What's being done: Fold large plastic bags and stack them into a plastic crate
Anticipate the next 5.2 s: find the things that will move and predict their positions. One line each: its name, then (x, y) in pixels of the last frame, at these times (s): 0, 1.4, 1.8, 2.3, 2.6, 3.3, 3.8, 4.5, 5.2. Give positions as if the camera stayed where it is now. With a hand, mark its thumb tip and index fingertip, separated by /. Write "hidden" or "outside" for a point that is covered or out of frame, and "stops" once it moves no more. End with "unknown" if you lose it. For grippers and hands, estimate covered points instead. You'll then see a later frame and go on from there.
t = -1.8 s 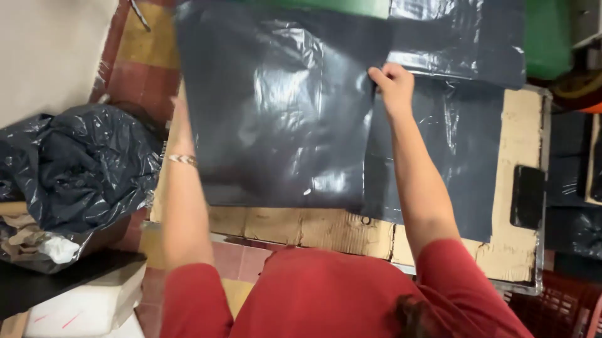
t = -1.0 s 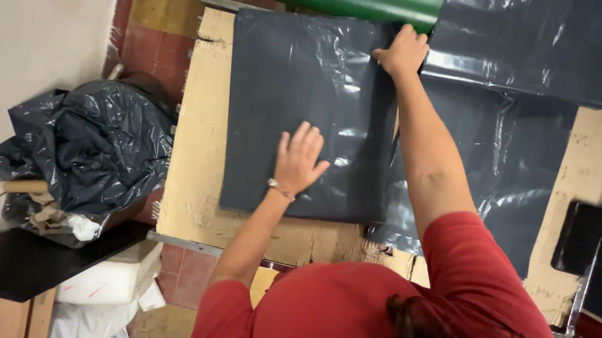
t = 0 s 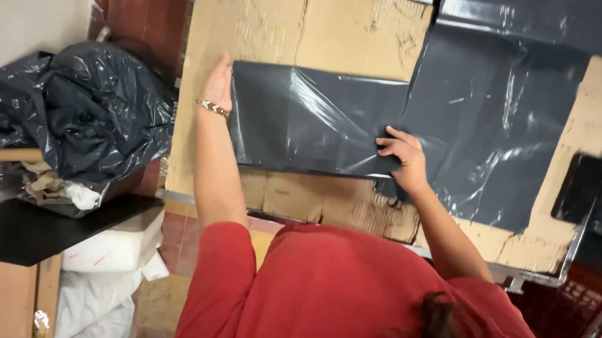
black plastic bag: (318, 120) (297, 141) (275, 136) stops
black plastic bag: (503, 108) (503, 108) (467, 138) (493, 121) (515, 211) (472, 128) (448, 118) (465, 115) (439, 169)
left hand: (224, 56)/(246, 63) (257, 126)/(247, 116) (392, 201)/(410, 169) (392, 168)/(409, 160) (403, 270)/(405, 269) (409, 39)/(420, 40) (385, 81)/(378, 82) (432, 102)/(433, 109) (387, 135)/(378, 110)
right hand: (375, 156)/(382, 155) (419, 187)/(416, 183) (499, 194)/(524, 206) (576, 175)/(592, 173) (579, 312)/(588, 295) outside (529, 70)/(560, 66) (552, 79)/(564, 73) (489, 233)/(488, 211)

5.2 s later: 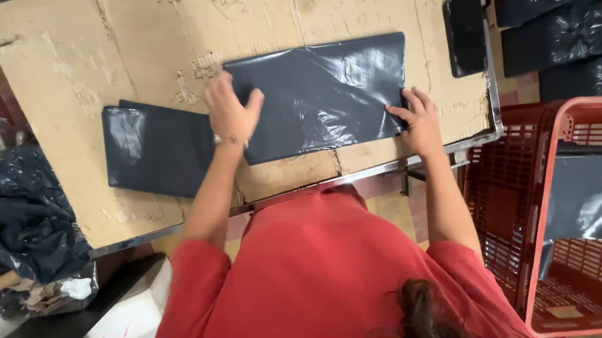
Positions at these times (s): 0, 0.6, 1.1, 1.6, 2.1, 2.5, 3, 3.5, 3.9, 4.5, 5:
black plastic bag: (318, 97) (357, 118) (371, 101) (403, 133) (161, 160) (166, 153) (171, 163) (416, 208) outside (549, 272) (543, 259)
left hand: (258, 93)/(229, 75) (348, 119)/(343, 121) (330, 85)/(315, 83) (358, 144)/(355, 137) (98, 167)/(91, 165) (121, 144)/(108, 151) (144, 139)/(129, 129) (419, 201)/(422, 164) (586, 222)/(590, 209) (524, 254)/(545, 247) (487, 257)/(482, 253)
right hand: (404, 128)/(389, 109) (345, 172)/(340, 166) (394, 135)/(386, 142) (395, 138)/(403, 137) (214, 164)/(220, 162) (203, 163)/(209, 153) (211, 155)/(221, 113) (426, 210)/(433, 193) outside (543, 276)/(549, 279) (550, 266)/(571, 270)

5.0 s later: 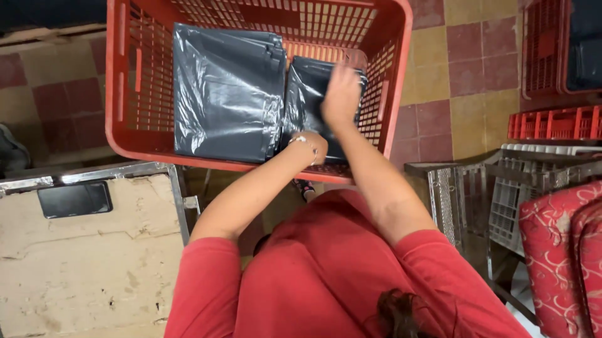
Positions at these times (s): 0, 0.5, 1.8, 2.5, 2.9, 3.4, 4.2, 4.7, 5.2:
left hand: (320, 149)/(319, 147) (343, 183)/(325, 163) outside outside outside outside outside outside outside
right hand: (335, 87)/(340, 67) (308, 116)/(298, 87) outside/(14, 337) (56, 315)/(77, 309) outside outside outside outside outside

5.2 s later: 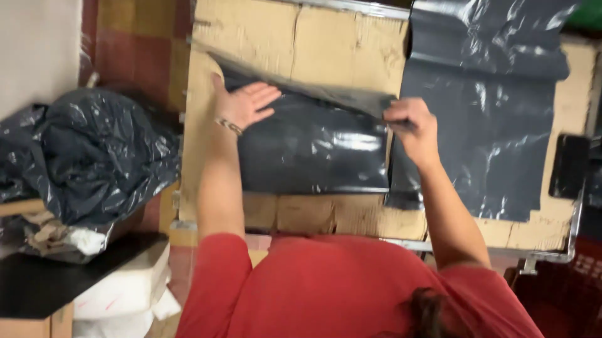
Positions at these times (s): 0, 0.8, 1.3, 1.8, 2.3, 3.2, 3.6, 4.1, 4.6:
black plastic bag: (309, 131) (312, 148) (315, 160) (342, 159) (312, 162) (296, 155) stops
black plastic bag: (484, 108) (484, 108) (484, 108) (484, 108) (484, 108) (482, 130) (566, 220) (563, 205) (446, 121)
left hand: (213, 69)/(245, 75) (253, 195)/(254, 188) (277, 226)/(269, 223) (298, 132)/(304, 137) (318, 146)/(305, 128) (425, 196)/(438, 177) (439, 288)/(453, 276) (484, 186)/(483, 175) (401, 87)/(387, 82)
right hand: (385, 117)/(389, 116) (357, 199)/(355, 185) (307, 216)/(298, 197) (357, 202)/(353, 200) (502, 199)/(506, 200) (573, 152)/(582, 142) outside outside (538, 70)/(543, 72)

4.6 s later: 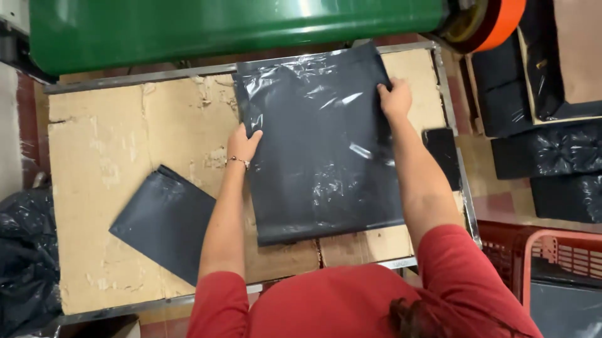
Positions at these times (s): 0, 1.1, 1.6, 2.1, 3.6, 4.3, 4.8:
black plastic bag: (322, 146) (321, 138) (327, 187) (333, 191) (241, 237) (184, 222) (193, 263)
left hand: (261, 129)/(251, 127) (299, 146)/(301, 139) (260, 157)/(253, 153) (305, 244)/(300, 244) (198, 243)/(174, 239) (162, 199)/(146, 190) (186, 240)/(185, 222)
right hand: (379, 83)/(386, 82) (362, 72)/(365, 64) (390, 200)/(391, 198) (343, 237)/(334, 216) (293, 239)/(297, 224) (225, 235)/(233, 226) (215, 264)/(232, 207)

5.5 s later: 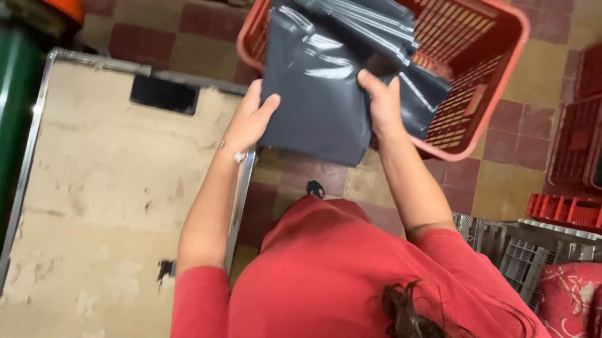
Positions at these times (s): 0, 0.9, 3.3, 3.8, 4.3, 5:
black plastic bag: (325, 84) (351, 35) hidden (357, 49) stops
left hand: (277, 94)/(274, 78) (339, 92)/(323, 99) outside (152, 329)/(156, 325) (133, 327)/(145, 326) (145, 326)/(156, 324)
right hand: (352, 71)/(362, 62) (327, 29)/outside unknown

